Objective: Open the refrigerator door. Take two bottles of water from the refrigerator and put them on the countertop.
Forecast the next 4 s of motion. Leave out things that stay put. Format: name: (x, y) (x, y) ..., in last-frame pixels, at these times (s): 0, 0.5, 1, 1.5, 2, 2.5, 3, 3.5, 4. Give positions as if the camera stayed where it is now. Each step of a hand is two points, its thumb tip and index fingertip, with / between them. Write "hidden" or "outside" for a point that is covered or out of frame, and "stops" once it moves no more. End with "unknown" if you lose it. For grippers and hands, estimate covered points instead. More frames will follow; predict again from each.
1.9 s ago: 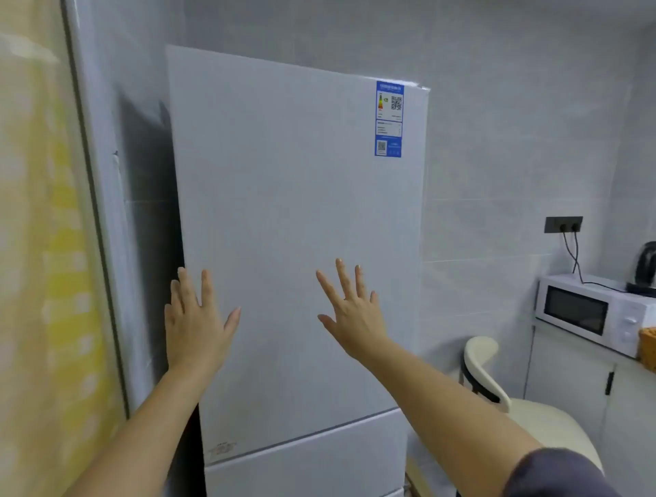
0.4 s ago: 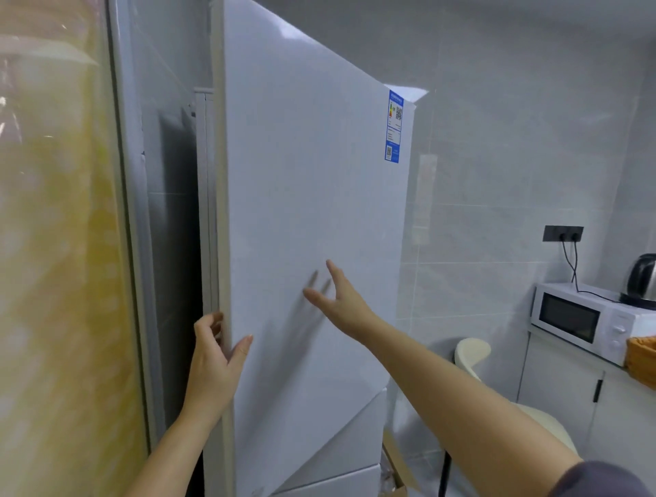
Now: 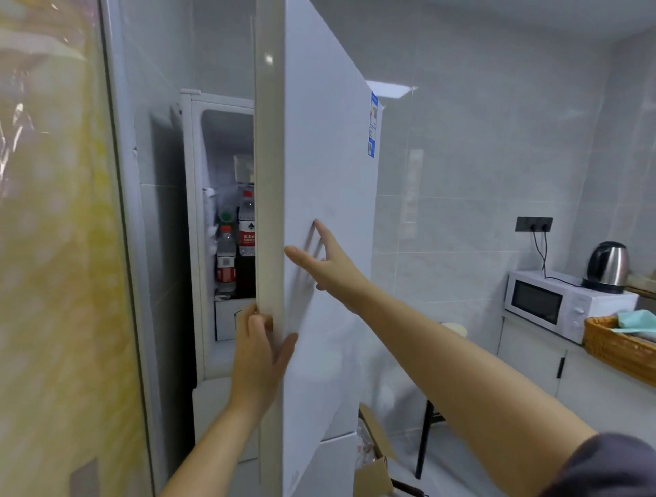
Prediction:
white refrigerator door: (320, 251) (352, 259) (401, 255) (435, 254) (437, 245) (425, 241) (416, 239) (422, 250) (422, 250)
left hand: (295, 333)/(274, 325) (310, 342)/(308, 319) (371, 347)/(367, 358) (459, 351)/(449, 361) (496, 341)/(504, 338) (511, 336)/(522, 327) (509, 334)/(521, 327) (502, 327)/(483, 309) (371, 323)/(358, 301)
right hand: (285, 247)/(316, 219) (361, 258)/(381, 214) (463, 261)/(453, 254) (556, 277)/(546, 300) (576, 268)/(560, 271) (574, 260)/(560, 271) (573, 261)/(558, 268) (565, 290)/(578, 265) (440, 303)/(438, 280)

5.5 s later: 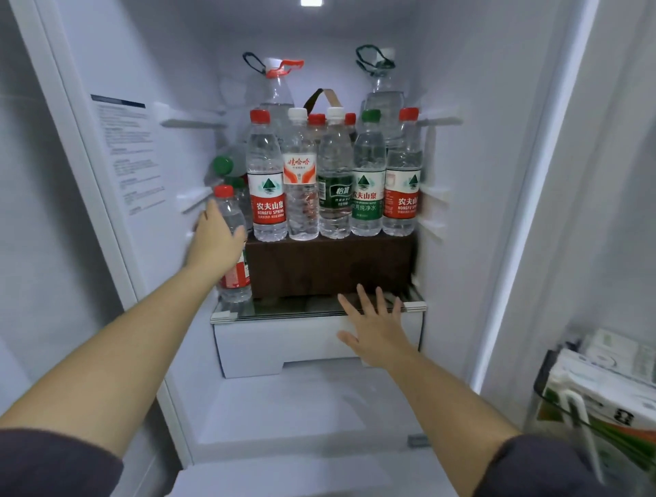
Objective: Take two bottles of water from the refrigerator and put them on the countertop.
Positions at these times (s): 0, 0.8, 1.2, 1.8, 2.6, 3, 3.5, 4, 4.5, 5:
red-capped water bottle: (233, 248) (230, 248) (221, 257) (278, 257) (328, 251) (350, 253) (356, 252) (361, 250) (362, 255) (361, 259)
green-capped water bottle: (230, 168) (230, 168) (230, 168) (230, 168) (230, 168) (230, 168) (231, 160) (232, 159) (218, 130) (202, 132)
left hand: (242, 227)/(216, 203) (236, 207)/(213, 197) (234, 213)/(218, 207) (290, 213)/(282, 201) (245, 363)/(251, 319) (247, 353)/(251, 313) (234, 184)/(217, 162) (229, 156)/(223, 174) (204, 117)/(199, 124) (190, 76)/(175, 79)
right hand: (339, 328)/(342, 293) (338, 333)/(342, 294) (337, 333)/(342, 294) (319, 309)/(340, 278) (329, 276)/(355, 259) (343, 225)/(374, 209) (358, 204)/(359, 212) (358, 206)/(359, 212) (356, 207)/(357, 214) (353, 209)/(355, 216)

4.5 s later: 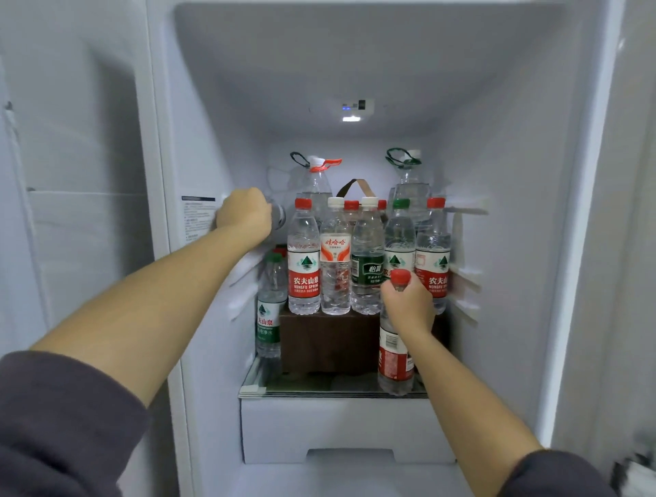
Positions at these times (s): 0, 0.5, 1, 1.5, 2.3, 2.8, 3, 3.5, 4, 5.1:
red-capped water bottle: (397, 335) (396, 338) (395, 337) (397, 335) (398, 330) (396, 329) (392, 330) (400, 340) (464, 417) hidden
green-capped water bottle: (266, 214) (256, 218) (307, 303) (328, 332) (341, 329) (343, 329) (344, 329) (342, 331) (366, 386) hidden
left hand: (259, 206)/(253, 210) (256, 179)/(243, 180) (314, 251)/(304, 251) (329, 277)/(326, 263) (357, 350)/(328, 324) (358, 354)/(332, 333) (358, 352)/(332, 329) (357, 355)/(336, 331) (394, 440)/(357, 391) unknown
right hand: (388, 284)/(389, 292) (386, 287)/(388, 293) (385, 289)/(387, 296) (387, 285)/(389, 287) (377, 327)/(398, 310) (378, 341)/(400, 322) (373, 348)/(392, 327) (371, 356)/(394, 335) (415, 447)/(453, 412) unknown

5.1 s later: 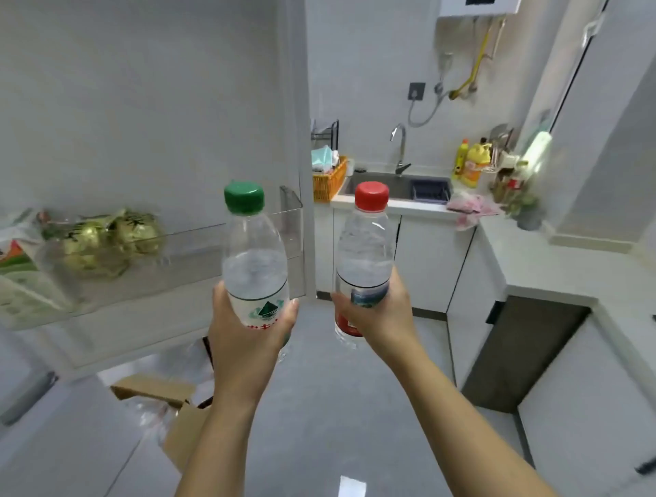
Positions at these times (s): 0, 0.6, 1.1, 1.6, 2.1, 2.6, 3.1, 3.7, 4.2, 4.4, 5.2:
red-capped water bottle: (364, 264) (572, 255) outside outside (634, 216) (628, 228) (620, 234) (628, 235) (637, 232) (640, 230) (644, 224)
green-capped water bottle: (256, 272) (475, 238) (645, 233) (605, 203) (572, 212) (577, 226) (571, 231) (587, 233) (599, 232) (603, 231) (615, 228)
left hand: (298, 303)/(253, 274) (466, 275)/(441, 247) (615, 271)/(592, 244) (605, 235)/(587, 211) (573, 241)/(560, 225) (574, 254)/(559, 240) (569, 260)/(556, 247) (582, 262)/(570, 252) (589, 260)/(577, 252) (594, 257)/(581, 250) (604, 253)/(592, 251)
right hand: (331, 296)/(358, 270) (499, 276)/(524, 256) (640, 274)/outside (622, 241)/(651, 226) (598, 240)/(625, 233) (597, 259)/(613, 252) (589, 265)/(606, 261) (598, 264)/(615, 263) (609, 263)/(628, 262) (611, 260)/(631, 259) (621, 256)/(637, 253)

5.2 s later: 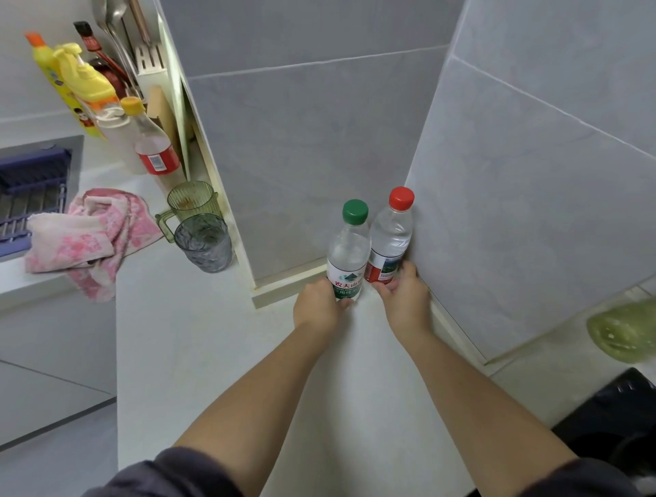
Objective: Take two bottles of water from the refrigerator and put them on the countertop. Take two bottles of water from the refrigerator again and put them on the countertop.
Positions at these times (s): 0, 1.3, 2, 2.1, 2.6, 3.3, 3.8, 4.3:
red-capped water bottle: (390, 239) (379, 287) hidden hidden hidden hidden hidden hidden
green-capped water bottle: (348, 253) (333, 297) hidden hidden hidden hidden hidden hidden
left hand: (348, 298)/(331, 293) outside unknown
right hand: (374, 284)/(395, 270) (103, 474)/(124, 383) unknown

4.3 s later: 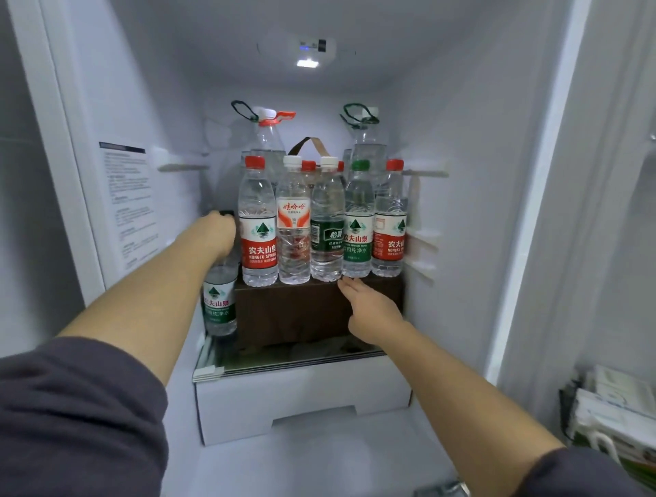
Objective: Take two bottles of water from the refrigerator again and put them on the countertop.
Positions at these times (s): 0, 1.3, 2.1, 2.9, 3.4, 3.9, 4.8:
green-capped water bottle: (219, 282) (298, 302) (350, 288) (363, 293) stops
red-capped water bottle: hidden (222, 263) (222, 263) (228, 274) (224, 280) (221, 271) (295, 296)
left hand: (220, 250)/(220, 228) (274, 265)/(272, 254) (244, 328)/(246, 279) (237, 223)/(234, 218) (218, 248)/(219, 230) (242, 206)/(234, 196) (309, 316)/(283, 286)
right hand: (358, 313)/(340, 273) (346, 315)/(340, 275) (336, 289)/(363, 275) (357, 247)/(361, 245) (357, 247)/(363, 245) (358, 246)/(363, 244) (346, 287)/(371, 267)

